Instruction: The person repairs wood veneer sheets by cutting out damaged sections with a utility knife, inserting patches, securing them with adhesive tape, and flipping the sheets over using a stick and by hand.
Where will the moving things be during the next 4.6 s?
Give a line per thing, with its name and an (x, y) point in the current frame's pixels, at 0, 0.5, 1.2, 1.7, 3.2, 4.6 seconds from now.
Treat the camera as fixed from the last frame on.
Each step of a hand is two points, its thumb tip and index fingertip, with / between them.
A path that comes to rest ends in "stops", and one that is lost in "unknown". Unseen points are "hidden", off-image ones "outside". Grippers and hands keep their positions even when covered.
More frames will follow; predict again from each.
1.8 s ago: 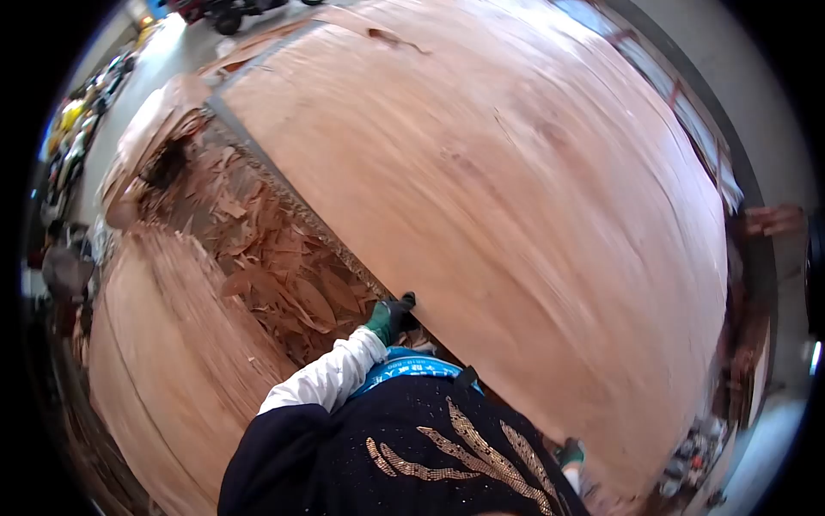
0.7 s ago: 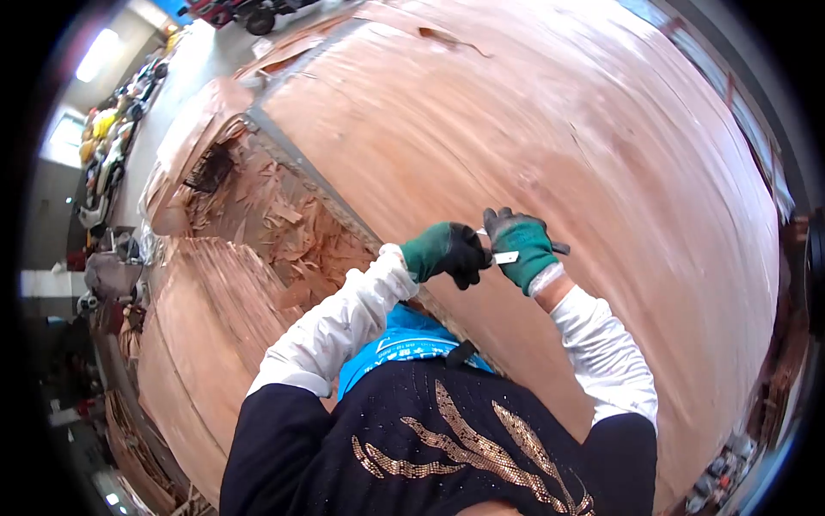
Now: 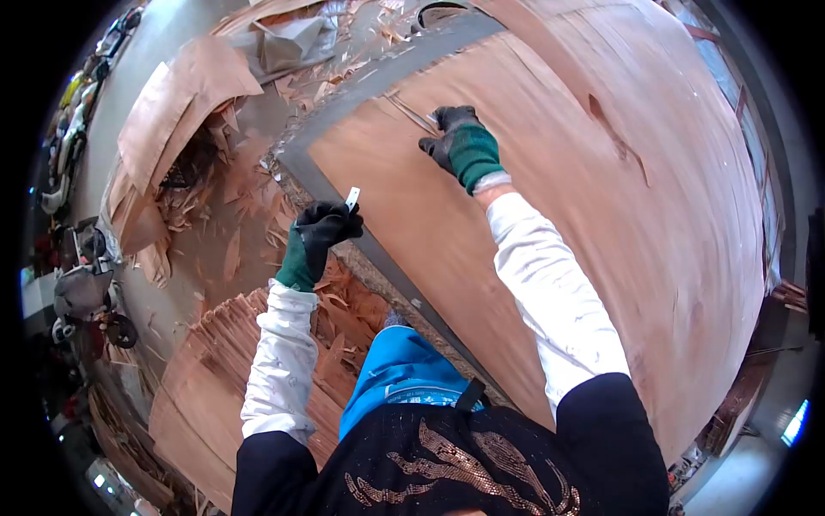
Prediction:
dark utility knife: (436, 120) (434, 110) (483, 156) (464, 161) (650, 215) (626, 433)
short white tape strip: (352, 199) (406, 108) (408, 140) (382, 63) (629, 160) (628, 170)
tapered veneer patch piece: (548, 54) (548, 54) (548, 54) (548, 54) (548, 54) (616, 363)
left hand: (341, 217)/(346, 209) (384, 124)/(394, 118) (396, 119)/(399, 112) (374, 69)/(372, 78) (624, 148)/(613, 152) (599, 325)/(612, 297)
right hand: (427, 145)/(441, 124) (429, 125)/(437, 111) (420, 138)/(419, 120) (414, 139)/(417, 121) (623, 177)/(623, 160) (621, 436)/(619, 432)

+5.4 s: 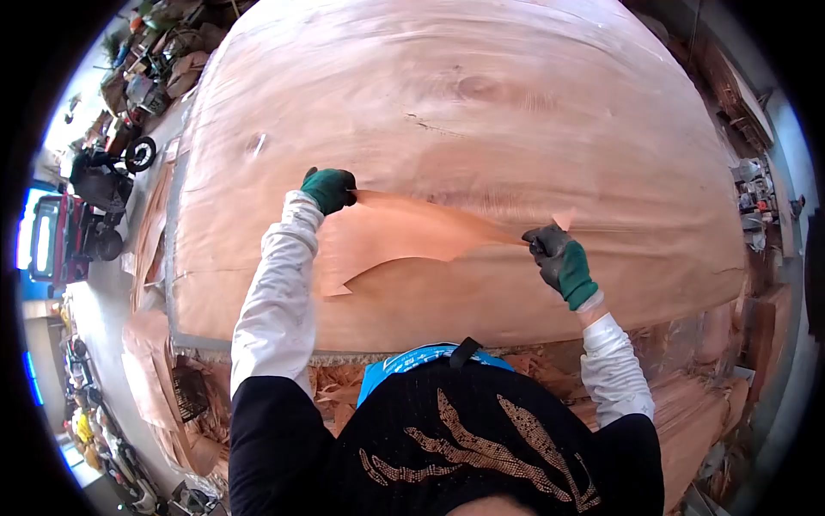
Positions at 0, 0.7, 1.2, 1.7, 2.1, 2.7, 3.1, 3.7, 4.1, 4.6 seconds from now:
dark utility knife: (532, 240) (553, 228) (564, 222) (566, 236) (567, 246) (568, 261) (413, 167) (474, 170) (514, 174) (560, 181)
tapered veneer patch piece: (406, 230) (427, 117) (424, 146) (424, 146) (424, 146) (424, 146) (398, 156) (417, 157) (430, 167) (428, 176)
left hand: (350, 199)/(350, 189) (375, 131)/(380, 122) (309, 226)/(290, 210) (307, 282)/(294, 260) (307, 286)/(291, 273) (342, 281)/(323, 264) (368, 181)/(363, 159) (364, 178)/(360, 158) (372, 165)/(377, 147) (389, 179)/(383, 154)
right hand: (538, 245)/(529, 235) (541, 152)/(531, 133) (562, 220)/(562, 194) (537, 249)/(542, 227) (541, 253)/(544, 230) (566, 275)/(567, 250) (408, 178)/(408, 169) (368, 160)/(367, 155) (385, 172)/(380, 167) (509, 190)/(501, 188)

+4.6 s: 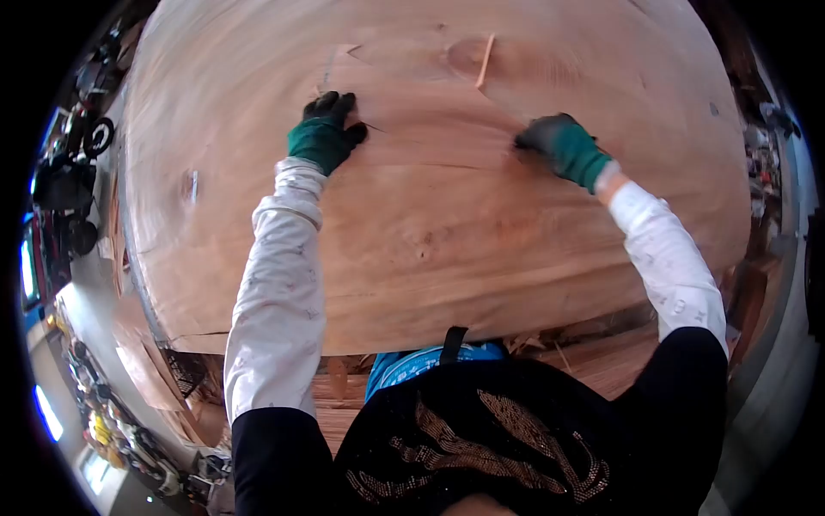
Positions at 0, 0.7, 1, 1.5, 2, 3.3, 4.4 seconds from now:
dark utility knife: (589, 139) (381, 58) (439, 63) (541, 133) hidden (499, 144) (677, 307)
tapered veneer patch piece: (412, 119) (400, 116) (388, 108) (414, 112) (424, 111) hidden (676, 285)
left hand: (360, 128)/(350, 96) (358, 128)/(347, 96) (360, 131)/(349, 98) (359, 130)/(351, 98) (360, 129)/(352, 98) (318, 265)/(324, 258) (694, 280)/(689, 265)
right hand: (522, 142)/(511, 138) (330, 85)/(327, 83) (374, 75)/(368, 74) (481, 108)/(474, 106) (552, 180)/(543, 168) (419, 135)/(427, 122) (672, 317)/(670, 297)

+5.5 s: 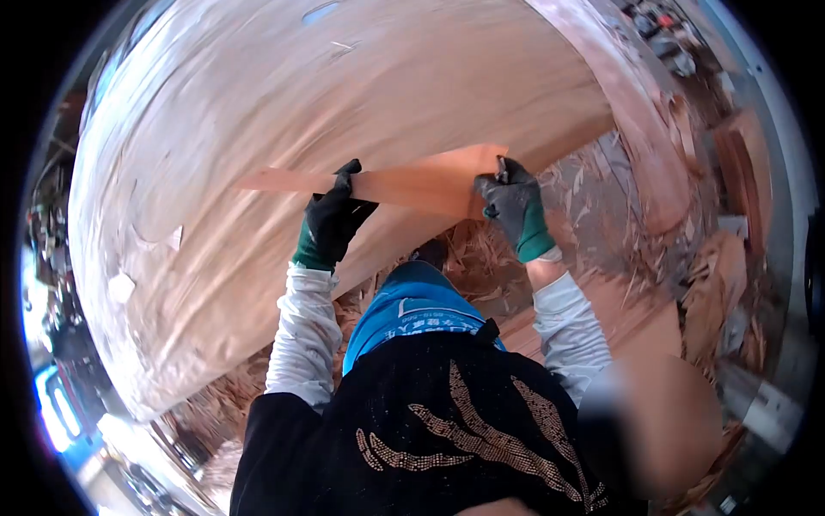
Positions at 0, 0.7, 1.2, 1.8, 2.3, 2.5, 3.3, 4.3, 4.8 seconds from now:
dark utility knife: (501, 169) (429, 61) (367, 25) (386, 24) (404, 24) (394, 1) (356, 22) (389, 32) (391, 37)
tapered veneer patch piece: (406, 184) (372, 99) (331, 62) (306, 73) (327, 59) stops
left hand: (352, 169)/(366, 158) (317, 128)/(315, 125) (333, 70)/(314, 60) (320, 82)/(285, 70) (326, 82)/(312, 67) (328, 82)/(314, 68) (327, 82)/(312, 70) (297, 85)/(289, 82) (257, 207)/(259, 216)
right hand: (487, 173)/(487, 167) (418, 75)/(415, 70) (361, 36)/(361, 34) (315, 65)/(306, 66) (365, 49)/(356, 54) (380, 26)/(373, 35) (331, 53)/(323, 58) (352, 58)/(345, 57) (348, 65)/(340, 57)

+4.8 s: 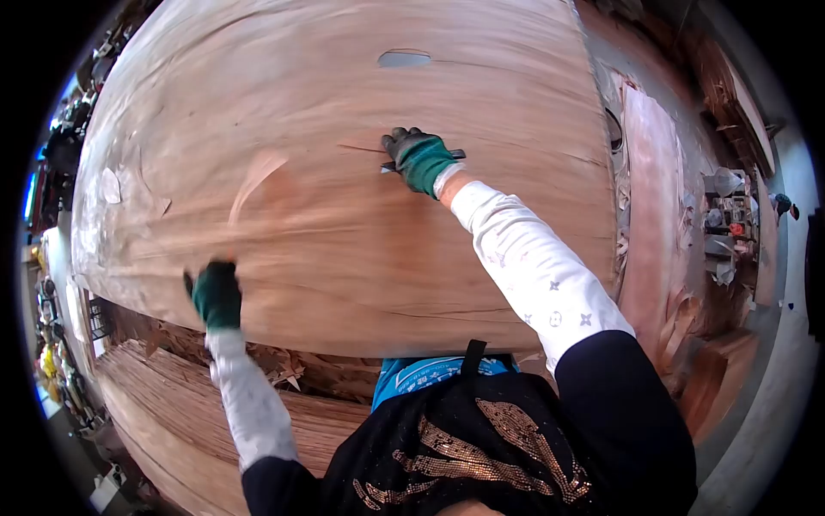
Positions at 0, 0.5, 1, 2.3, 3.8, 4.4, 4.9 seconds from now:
dark utility knife: (454, 155) (518, 313) (639, 306) hidden hidden hidden (676, 144)
long white tape strip: hidden hidden hidden hidden (687, 261) (699, 202) (688, 185)
left hand: (231, 266)/(231, 272) (393, 445)/(382, 446) (455, 337)/(443, 330) (627, 225)/(619, 220) (682, 290)/(672, 290) (701, 191)/(697, 192) (690, 165)/(683, 167)
right hand: (391, 161)/(391, 142) (531, 318)/(510, 303) (645, 302)/(639, 295) (612, 255)/(610, 244) (685, 283)/(680, 275) (681, 184)/(678, 179) (680, 158)/(676, 154)

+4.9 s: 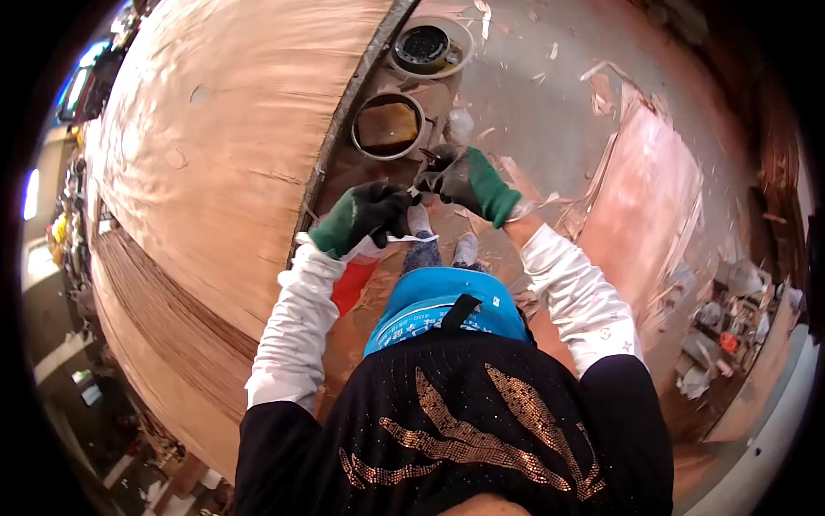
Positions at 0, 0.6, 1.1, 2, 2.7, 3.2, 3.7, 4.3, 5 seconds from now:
dark utility knife: (428, 155) hidden hidden hidden (228, 386) (199, 373) (182, 305) (197, 293) (207, 287)
long white tape strip: (410, 237) (323, 148) (510, 153) (427, 311) (241, 434) (191, 367) (178, 319) (178, 273) (184, 279)
left hand: (403, 198)/(409, 200) (401, 153)/(395, 125) (399, 153)/(397, 127) (369, 379)/(376, 365) (241, 403)/(220, 397) (197, 379)/(198, 370) (180, 331)/(182, 326) (178, 282)/(182, 275) (178, 291)/(182, 284)
right hand: (426, 182)/(429, 175) (408, 121)/(416, 120) (730, 240)/(729, 236) (523, 220)/(528, 221) (244, 402)/(235, 400) (183, 361)/(181, 357) (186, 318)/(185, 315) (199, 296)/(196, 291) (193, 282)/(190, 269)

